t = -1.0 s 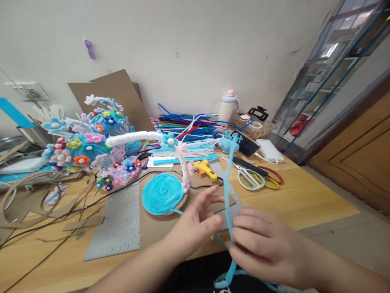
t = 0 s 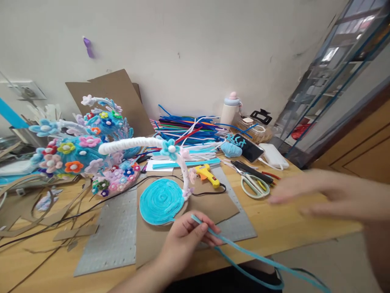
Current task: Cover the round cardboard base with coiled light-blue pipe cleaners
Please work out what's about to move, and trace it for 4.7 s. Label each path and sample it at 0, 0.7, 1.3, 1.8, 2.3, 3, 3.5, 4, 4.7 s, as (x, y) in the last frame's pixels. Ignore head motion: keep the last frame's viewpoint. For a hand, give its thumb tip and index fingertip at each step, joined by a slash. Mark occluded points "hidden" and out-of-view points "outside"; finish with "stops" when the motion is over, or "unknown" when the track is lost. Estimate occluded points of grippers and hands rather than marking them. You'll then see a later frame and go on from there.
long light-blue pipe cleaner strand: (256, 256) (209, 240) (208, 239) (210, 242) (220, 249) (235, 262) (238, 275) (228, 257) outside
light-blue pipe cleaner: hidden hidden hidden (204, 123) (263, 185) (249, 259) (246, 270) (248, 275) (254, 286)
light-blue pipe cleaner: hidden hidden hidden (205, 123) (266, 189) (255, 266) (278, 170) (300, 195) (300, 195)
left hand: (211, 224)/(212, 227) (205, 230)/(209, 235) (205, 230)/(209, 235) (201, 226)/(208, 234) (204, 221)/(209, 232) (218, 225)/(210, 232) (219, 234)/(209, 239) (219, 230)/(209, 232) (215, 228)/(209, 227)
right hand: (259, 184)/(246, 171) (204, 144)/(204, 140) (201, 135)/(202, 133) (226, 102)/(218, 103) (243, 152)/(235, 155) (216, 223)/(225, 226) (239, 174)/(237, 179) (213, 239)/(217, 243) (218, 229)/(214, 232)

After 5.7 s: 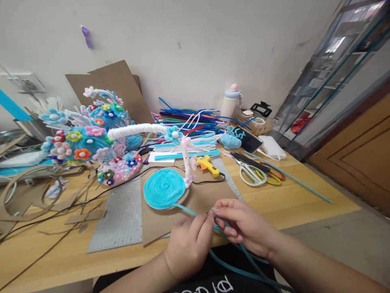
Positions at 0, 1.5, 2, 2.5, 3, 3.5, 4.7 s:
long light-blue pipe cleaner strand: (225, 265) (188, 210) (189, 211) (191, 212) (191, 212) stops
light-blue pipe cleaner: (250, 259) (271, 274) (242, 252) (259, 275) (261, 276) (265, 270) (257, 268)
left hand: (207, 231)/(218, 218) (212, 232)/(211, 239) (214, 241)/(214, 242) (216, 240)/(216, 248) (217, 238)/(217, 239) (214, 238)/(215, 246) (222, 242)/(218, 250)
right hand: (211, 211)/(217, 216) (217, 234)/(225, 233) (222, 234)/(222, 246) (221, 236)/(229, 241) (223, 233)/(232, 240) (225, 242)/(229, 238) (229, 243)/(235, 243)

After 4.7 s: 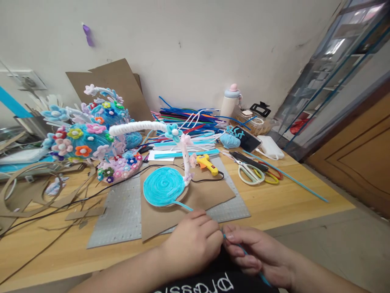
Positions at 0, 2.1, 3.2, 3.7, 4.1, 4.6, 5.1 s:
long light-blue pipe cleaner strand: (186, 208) (232, 239) (233, 240) (232, 237) (224, 232) (204, 218) (204, 220)
light-blue pipe cleaner: (253, 262) (248, 226) (244, 241) (224, 246) (211, 251) (213, 253) (214, 258)
light-blue pipe cleaner: (289, 177) (289, 177) (264, 161) (261, 196) (232, 219) (201, 208) (201, 211)
left hand: (219, 238)/(216, 246) (211, 198)/(211, 198) (209, 201)/(206, 200) (201, 201)/(197, 203) (198, 205)/(195, 207) (198, 206)/(191, 207) (204, 210)/(196, 211)
right hand: (226, 239)/(232, 239) (286, 250)/(292, 278) (261, 161)/(263, 157) (253, 192)/(243, 183) (217, 216)/(206, 212) (203, 208)/(197, 210) (199, 209)/(199, 215)

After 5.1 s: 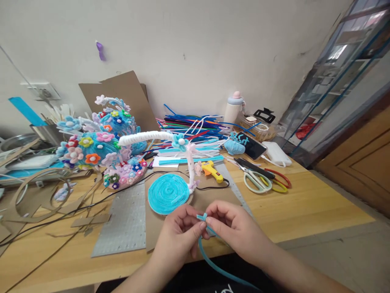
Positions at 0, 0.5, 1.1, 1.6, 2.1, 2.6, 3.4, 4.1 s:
long light-blue pipe cleaner strand: (211, 231) (213, 233) (190, 216) (182, 212) (257, 269) (251, 261) (190, 216) (191, 217)
light-blue pipe cleaner: (222, 273) (223, 270) (227, 272) (228, 270) (223, 272) (212, 271) hidden hidden
light-blue pipe cleaner: (208, 221) (209, 225) (241, 267) (252, 267) (244, 265) (242, 263) (213, 251) (215, 248)
left hand: (211, 220)/(203, 221) (209, 220)/(204, 222) (201, 230)/(209, 218) (197, 225)/(205, 215) (194, 226)/(200, 224) (192, 224)/(197, 230) (197, 236)/(197, 245) (198, 242)/(197, 247)
right hand: (205, 219)/(206, 225) (203, 216)/(207, 225) (204, 211)/(209, 218) (202, 223)/(207, 226) (202, 223)/(202, 231) (203, 229)/(209, 233) (205, 241)/(205, 242) (206, 242)/(207, 240)

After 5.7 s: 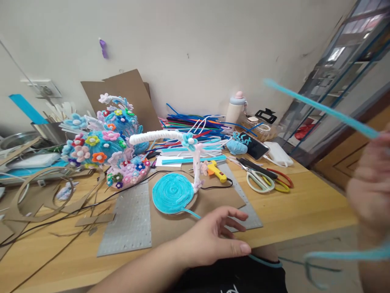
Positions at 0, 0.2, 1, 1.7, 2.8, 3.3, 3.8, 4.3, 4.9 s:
long light-blue pipe cleaner strand: hidden hidden (263, 255) (184, 207) (187, 208) (186, 207) (252, 254) (227, 268) (226, 269)
light-blue pipe cleaner: hidden hidden (237, 240) (219, 226) (218, 228) (220, 229) (235, 247) (247, 279) (245, 278)
light-blue pipe cleaner: hidden hidden hidden hidden hidden (215, 115) (258, 182) (216, 219) (214, 223)
left hand: (255, 259)/(248, 219) (247, 249)/(242, 201) (214, 207)/(222, 215) (209, 213)/(216, 218) (211, 220)/(217, 224) (210, 216)/(219, 222) (211, 210)/(202, 212) (219, 217)/(209, 221) (218, 223)/(208, 226)

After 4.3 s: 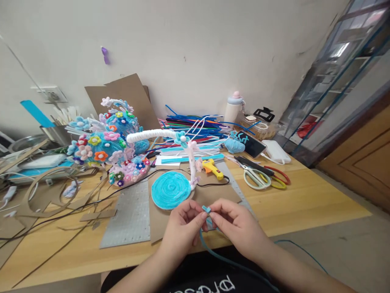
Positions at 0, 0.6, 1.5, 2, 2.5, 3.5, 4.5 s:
long light-blue pipe cleaner strand: (216, 256) (216, 257) (214, 259) (192, 211) (189, 209) (192, 211) (196, 214)
light-blue pipe cleaner: (235, 265) (233, 265) (232, 265) (228, 265) (213, 260) (211, 261) hidden
light-blue pipe cleaner: (209, 212) (207, 216) (207, 215) (228, 242) (245, 261) (247, 267) (242, 270)
left hand: (211, 209)/(203, 214) (210, 215)/(201, 219) (210, 216)/(202, 217) (204, 226)/(209, 226) (202, 227)/(212, 213) (203, 234)/(211, 232) (201, 238)/(205, 242)
right hand: (210, 214)/(207, 218) (205, 213)/(209, 225) (206, 213)/(208, 221) (205, 211)/(211, 221) (207, 220)/(212, 224) (210, 226)/(215, 237) (206, 237)/(211, 241)

